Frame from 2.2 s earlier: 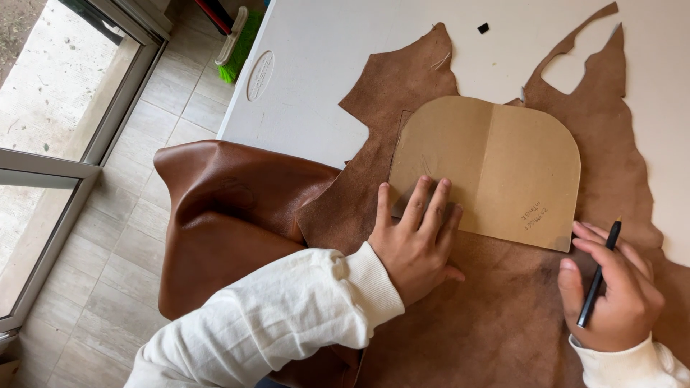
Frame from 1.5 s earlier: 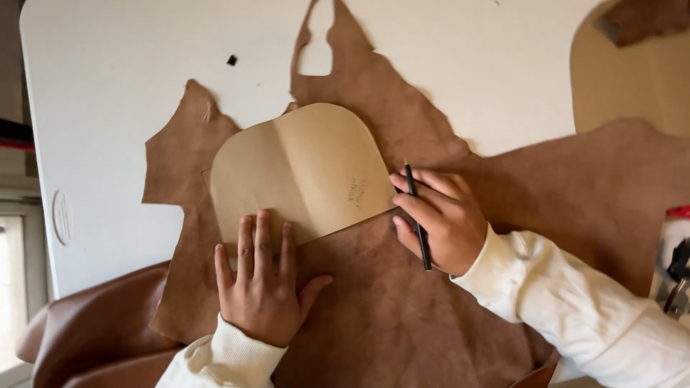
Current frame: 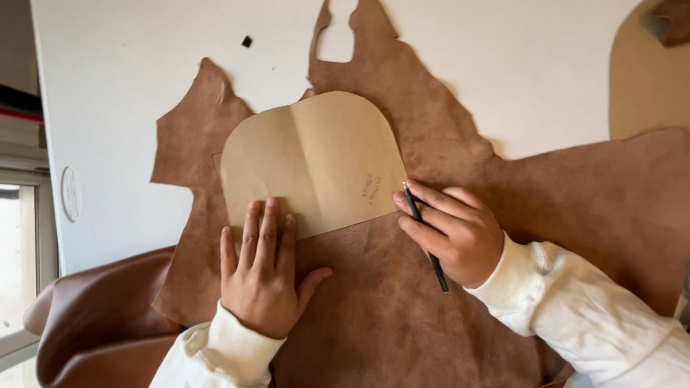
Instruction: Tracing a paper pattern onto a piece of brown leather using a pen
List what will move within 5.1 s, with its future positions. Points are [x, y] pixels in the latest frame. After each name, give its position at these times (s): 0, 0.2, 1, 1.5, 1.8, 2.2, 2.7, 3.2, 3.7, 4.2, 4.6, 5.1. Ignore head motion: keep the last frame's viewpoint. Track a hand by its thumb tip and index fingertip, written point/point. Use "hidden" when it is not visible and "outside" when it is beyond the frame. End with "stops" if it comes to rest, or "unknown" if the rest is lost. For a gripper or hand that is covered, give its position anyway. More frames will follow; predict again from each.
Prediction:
rounded paper pattern: [313, 165] [307, 168] [303, 169] [316, 162] [317, 165] [288, 221] [312, 135] [309, 163] [315, 172] [314, 173] [305, 172] [297, 170]
black pen: [426, 237] [425, 239] [419, 237] [430, 227] [504, 190] [491, 175] [461, 118] [428, 171] [438, 229] [434, 236] [428, 234] [428, 228]
left hand: [333, 265]/[290, 216] [332, 266]/[286, 217] [335, 267]/[282, 217] [292, 189]/[257, 96] [240, 111]/[248, 96] [236, 122]/[230, 128] [158, 120]/[214, 87] [247, 171]/[224, 132] [249, 173]/[228, 136] [233, 184]/[209, 150] [242, 268]/[200, 208] [240, 267]/[232, 239]
right hand: [409, 216]/[403, 221] [408, 221]/[401, 225] [401, 215]/[395, 225] [401, 225]/[399, 205] [485, 172]/[465, 167] [459, 161]/[450, 169] [409, 118]/[437, 120] [402, 174]/[418, 177] [415, 218]/[423, 228] [417, 219]/[420, 231] [407, 216]/[412, 228] [403, 208]/[412, 225]

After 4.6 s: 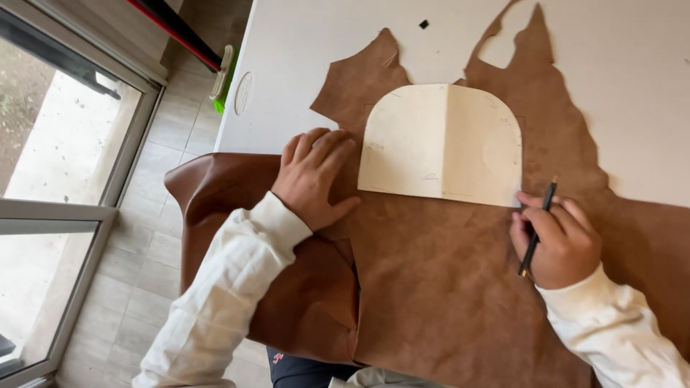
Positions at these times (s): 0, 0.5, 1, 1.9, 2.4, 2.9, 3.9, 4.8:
rounded paper pattern: [443, 144] [438, 140] [443, 142] [446, 146] [449, 143] [453, 141] [451, 155] [453, 160]
black pen: [538, 227] [537, 224] [538, 226] [541, 231] [544, 227] [548, 224] [533, 237] [534, 242]
glossy dark brown leather: [221, 210] [221, 210] [221, 210] [266, 278] [234, 204] stops
left hand: [355, 205]/[353, 141] [358, 202]/[362, 177] [360, 191]/[354, 165] [267, 167]/[282, 142] [373, 200]/[356, 176] [364, 172]/[373, 172] [373, 201]/[365, 203] [375, 203]/[368, 208]

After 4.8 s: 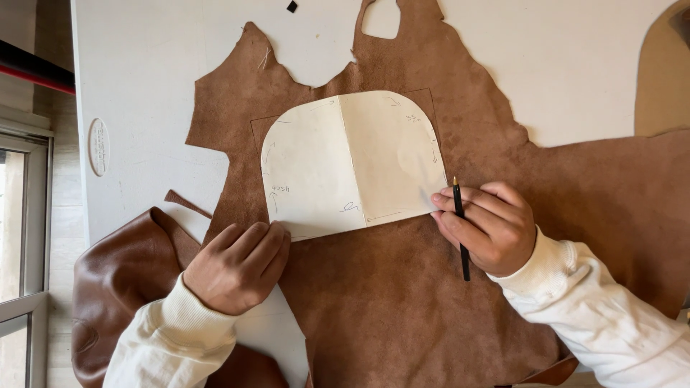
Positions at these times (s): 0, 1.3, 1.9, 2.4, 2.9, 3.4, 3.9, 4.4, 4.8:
left hand: [280, 239]/[277, 243] [280, 240]/[281, 238] [277, 239]/[282, 234] [278, 239]/[282, 235] [285, 243]/[281, 247] [274, 240]/[272, 253] [277, 241]/[282, 239] [279, 248]/[288, 236] [280, 245]/[288, 235]

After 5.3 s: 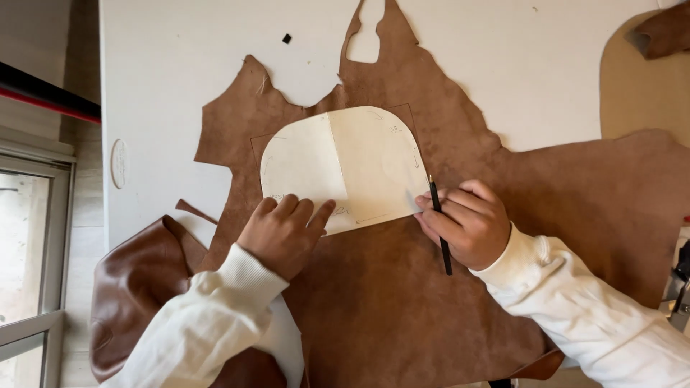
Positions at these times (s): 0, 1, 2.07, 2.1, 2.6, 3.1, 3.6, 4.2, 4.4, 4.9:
black pen: [440, 225] [452, 211] [491, 190] [488, 201] [466, 254] [469, 254] [473, 254] [455, 241] [453, 236] [451, 234]
left hand: [320, 226]/[327, 205] [372, 232]/[389, 193] [398, 223]/[428, 194] [399, 223]/[429, 195] [401, 231]/[428, 196] [395, 225]/[425, 197] [395, 225]/[427, 197] [392, 228]/[419, 193] [398, 233]/[421, 192] [420, 221]/[422, 189]
right hand: [423, 209]/[429, 219] [423, 199]/[431, 206] [467, 184]/[460, 178] [466, 194]/[459, 184] [458, 243]/[456, 230] [461, 243]/[457, 232] [466, 240]/[459, 234] [442, 239]/[435, 214] [438, 235]/[435, 208] [435, 232]/[434, 207]

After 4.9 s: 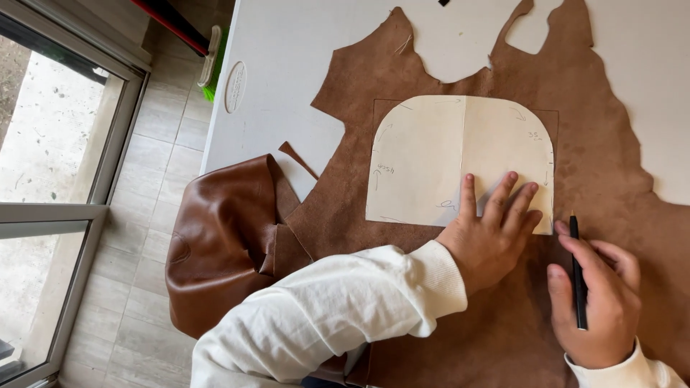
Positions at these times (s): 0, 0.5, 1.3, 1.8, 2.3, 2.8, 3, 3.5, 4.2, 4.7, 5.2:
black pen: [578, 272] [578, 275] [613, 283] [613, 281] [608, 280] [606, 269] [602, 270] [613, 295] [602, 299] [602, 277] [593, 222]
left hand: [528, 242]/[541, 210] [519, 244]/[539, 213] [504, 243]/[540, 218] [503, 235]/[538, 209] [509, 230]/[536, 206] [513, 227]/[533, 210] [516, 230]/[537, 215] [523, 228]/[533, 217] [537, 235]/[550, 230] [531, 237]/[547, 232] [523, 235]/[542, 231]
right hand: [558, 263]/[563, 236] [563, 267]/[563, 238] [599, 268]/[590, 240] [600, 269]/[596, 235] [594, 268]/[589, 235] [592, 262]/[594, 228] [589, 261]/[589, 225] [592, 279]/[592, 259] [595, 276]/[589, 269] [593, 257]/[587, 247] [583, 205]/[584, 196]

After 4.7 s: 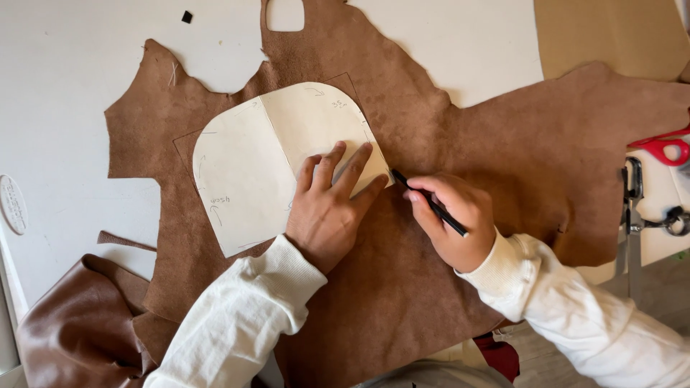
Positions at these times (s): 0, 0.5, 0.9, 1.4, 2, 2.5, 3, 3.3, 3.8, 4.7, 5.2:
black pen: [428, 202] [403, 157] [452, 133] [407, 76] [400, 87] [410, 106] [409, 113] [418, 123] [429, 141] [430, 142] [427, 147]
right hand: [413, 188]/[407, 181] [388, 147]/[386, 137] [429, 124]/[427, 110] [388, 89]/[390, 98] [379, 99]/[382, 98] [390, 118]/[392, 124] [392, 125]/[394, 127] [397, 137]/[401, 136] [408, 150]/[409, 151] [409, 151]/[408, 151] [406, 158]/[408, 158]

